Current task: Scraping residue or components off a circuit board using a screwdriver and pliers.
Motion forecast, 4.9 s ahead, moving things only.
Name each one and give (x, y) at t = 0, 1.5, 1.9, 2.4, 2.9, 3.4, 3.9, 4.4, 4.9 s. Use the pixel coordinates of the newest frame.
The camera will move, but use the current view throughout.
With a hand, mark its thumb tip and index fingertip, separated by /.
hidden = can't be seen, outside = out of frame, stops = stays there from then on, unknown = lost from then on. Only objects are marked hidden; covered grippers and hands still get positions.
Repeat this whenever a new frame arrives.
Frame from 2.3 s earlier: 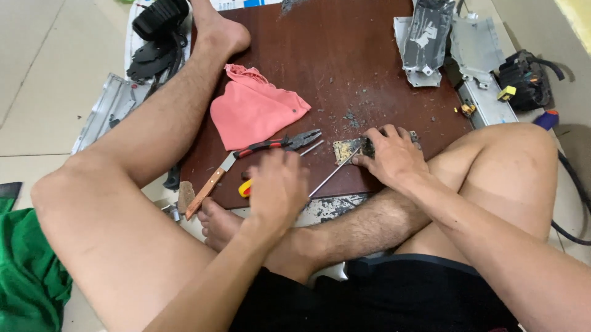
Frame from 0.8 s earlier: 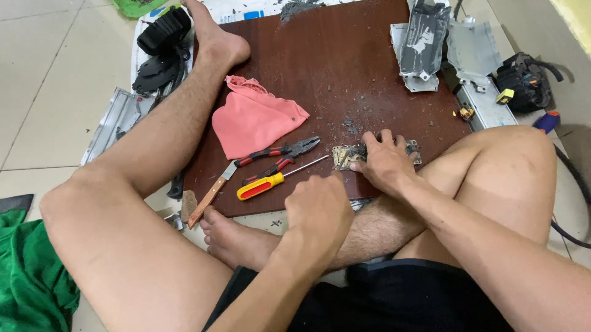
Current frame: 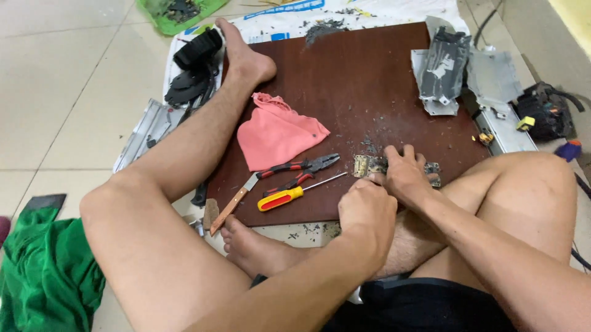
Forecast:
circuit board with grey residue: (393, 171) (380, 168) (376, 169) (378, 171) (385, 173) (389, 172) (387, 170) (392, 163) (395, 164)
blue-handled screwdriver: hidden (330, 190) (322, 194) (328, 193) (340, 190) (352, 186) (329, 169) (319, 186) (303, 207)
left hand: (374, 202)/(375, 203) (331, 207)/(336, 189) (331, 214)/(337, 193) (339, 209)/(342, 192) (347, 198)/(354, 197) (360, 201)/(361, 197) (336, 178)/(344, 165) (315, 195)/(311, 190) (298, 173)/(286, 158)
right hand: (373, 177)/(388, 161) (364, 176)/(364, 153) (366, 179)/(362, 154) (366, 179)/(366, 156) (369, 183)/(373, 164) (370, 177)/(380, 161) (368, 178)/(378, 159) (375, 170)/(379, 147) (373, 171)/(370, 151)

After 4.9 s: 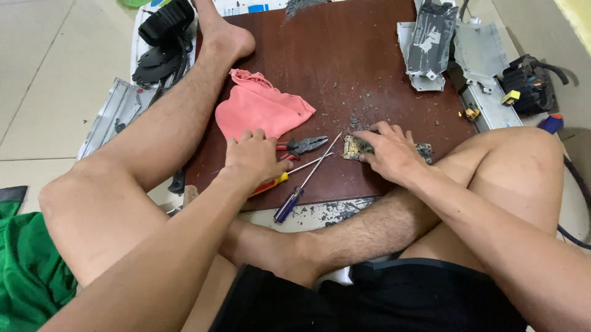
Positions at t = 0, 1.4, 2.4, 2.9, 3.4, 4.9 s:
blue-handled screwdriver: (303, 184) (303, 184) (303, 184) (303, 184) (303, 184) (331, 188)
red and black pliers: (290, 148) (336, 148) (327, 167) (278, 132) (277, 139) (277, 139)
left hand: (284, 160)/(271, 145) (332, 151)/(320, 152) (336, 177)/(331, 188) (284, 149)/(273, 147) (309, 158)/(318, 159) (320, 219)/(323, 195)
right hand: (363, 157)/(359, 136) (365, 160)/(377, 145) (356, 142)/(355, 140) (376, 138)/(374, 138) (327, 160)/(330, 161) (365, 165)/(367, 142)

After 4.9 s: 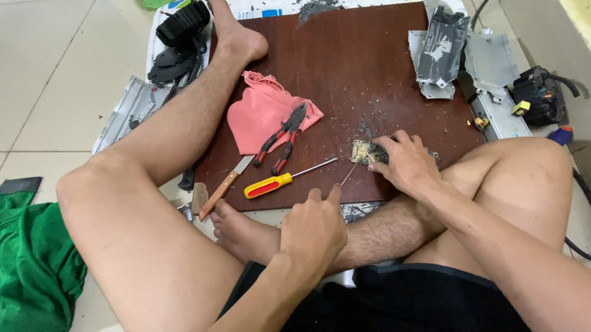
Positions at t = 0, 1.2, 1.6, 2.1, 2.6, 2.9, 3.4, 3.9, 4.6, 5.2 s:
circuit board with grey residue: (392, 156) (392, 155) (389, 147) (382, 146) (381, 144) (380, 144) (382, 141) (381, 142) (383, 137) (380, 143)
blue-handled screwdriver: (340, 187) (365, 171) (364, 161) (378, 164) (372, 164) hidden hidden hidden hidden (352, 173)
left hand: (328, 218)/(331, 194) (352, 194)/(352, 171) (349, 184)/(352, 162) (356, 189)/(358, 175) (367, 175)/(363, 165) (373, 172)/(368, 155) (370, 163)/(369, 147) (369, 160)/(364, 156) (371, 156)/(373, 152) (338, 192)/(341, 175)
right hand: (374, 167)/(376, 144) (376, 162)/(379, 143) (379, 163)/(392, 138) (379, 162)/(391, 142) (382, 164)/(395, 144) (382, 162)/(396, 145) (386, 158)/(397, 143) (384, 163)/(398, 144) (387, 159)/(398, 140) (385, 161)/(391, 140)

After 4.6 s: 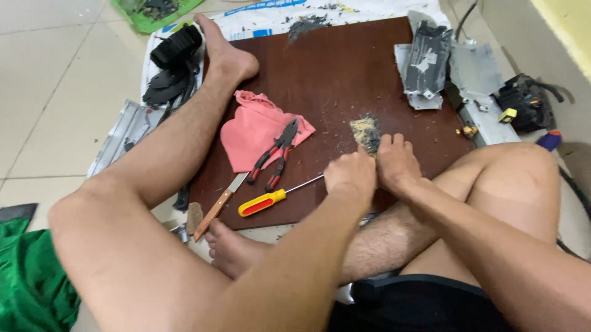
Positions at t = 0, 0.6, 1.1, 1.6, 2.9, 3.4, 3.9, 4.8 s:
circuit board with grey residue: (370, 144) (366, 150) (369, 151) (369, 151) (368, 155) stops
blue-handled screwdriver: hidden (330, 182) (321, 175) (321, 175) (340, 163) (332, 170) (348, 173) (340, 167)
left hand: (358, 163)/(360, 159) (325, 200)/(328, 183) (318, 196)/(324, 180) (317, 199)/(323, 179) (334, 174)/(342, 170) (324, 191)/(333, 179) (349, 180)/(350, 180) (336, 179)/(342, 171)
right hand: (376, 165)/(386, 146) (373, 167)/(378, 146) (355, 160)/(354, 142) (354, 160)/(354, 147) (363, 171)/(367, 149) (365, 169)/(366, 145) (362, 171)/(372, 148) (363, 175)/(370, 152)

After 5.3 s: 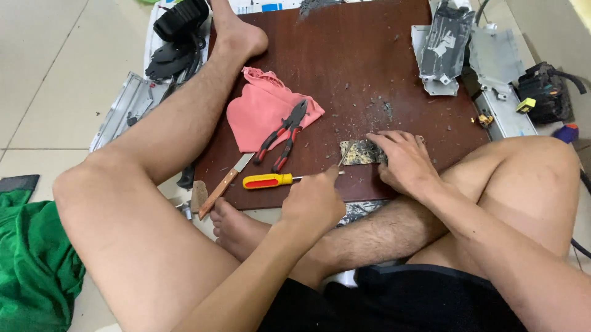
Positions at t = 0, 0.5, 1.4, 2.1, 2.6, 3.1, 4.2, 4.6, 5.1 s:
blue-handled screwdriver: (334, 171) (344, 173) (350, 174) (337, 186) (343, 184) (347, 183) (346, 172) (349, 170) (346, 176)
left hand: (332, 193)/(336, 172) (333, 197)/(338, 177) (343, 200)/(347, 182) (325, 212)/(334, 192) (331, 208)/(337, 189) (341, 212)/(341, 188) (339, 186)/(346, 173) (343, 183)/(347, 180) (345, 183)/(356, 176)
right hand: (380, 163)/(371, 136) (369, 166)/(370, 144) (369, 164)/(376, 144) (360, 170)/(383, 120) (364, 171)/(377, 125) (362, 172)/(377, 127) (368, 171)/(379, 124) stops

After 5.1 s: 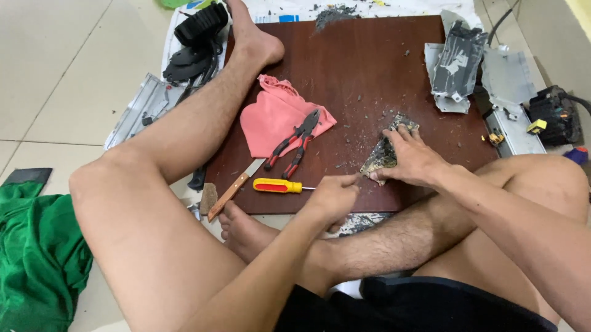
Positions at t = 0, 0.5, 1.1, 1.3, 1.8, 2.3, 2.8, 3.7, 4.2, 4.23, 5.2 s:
left hand: (351, 188)/(361, 181) (356, 186)/(365, 177) (343, 192)/(353, 179) (352, 196)/(360, 177) (369, 178)/(364, 171) (369, 177)/(371, 169) (359, 173)/(364, 180) (344, 194)/(353, 180) (343, 198)/(351, 184) (342, 197)/(351, 183) (356, 176)/(351, 173)

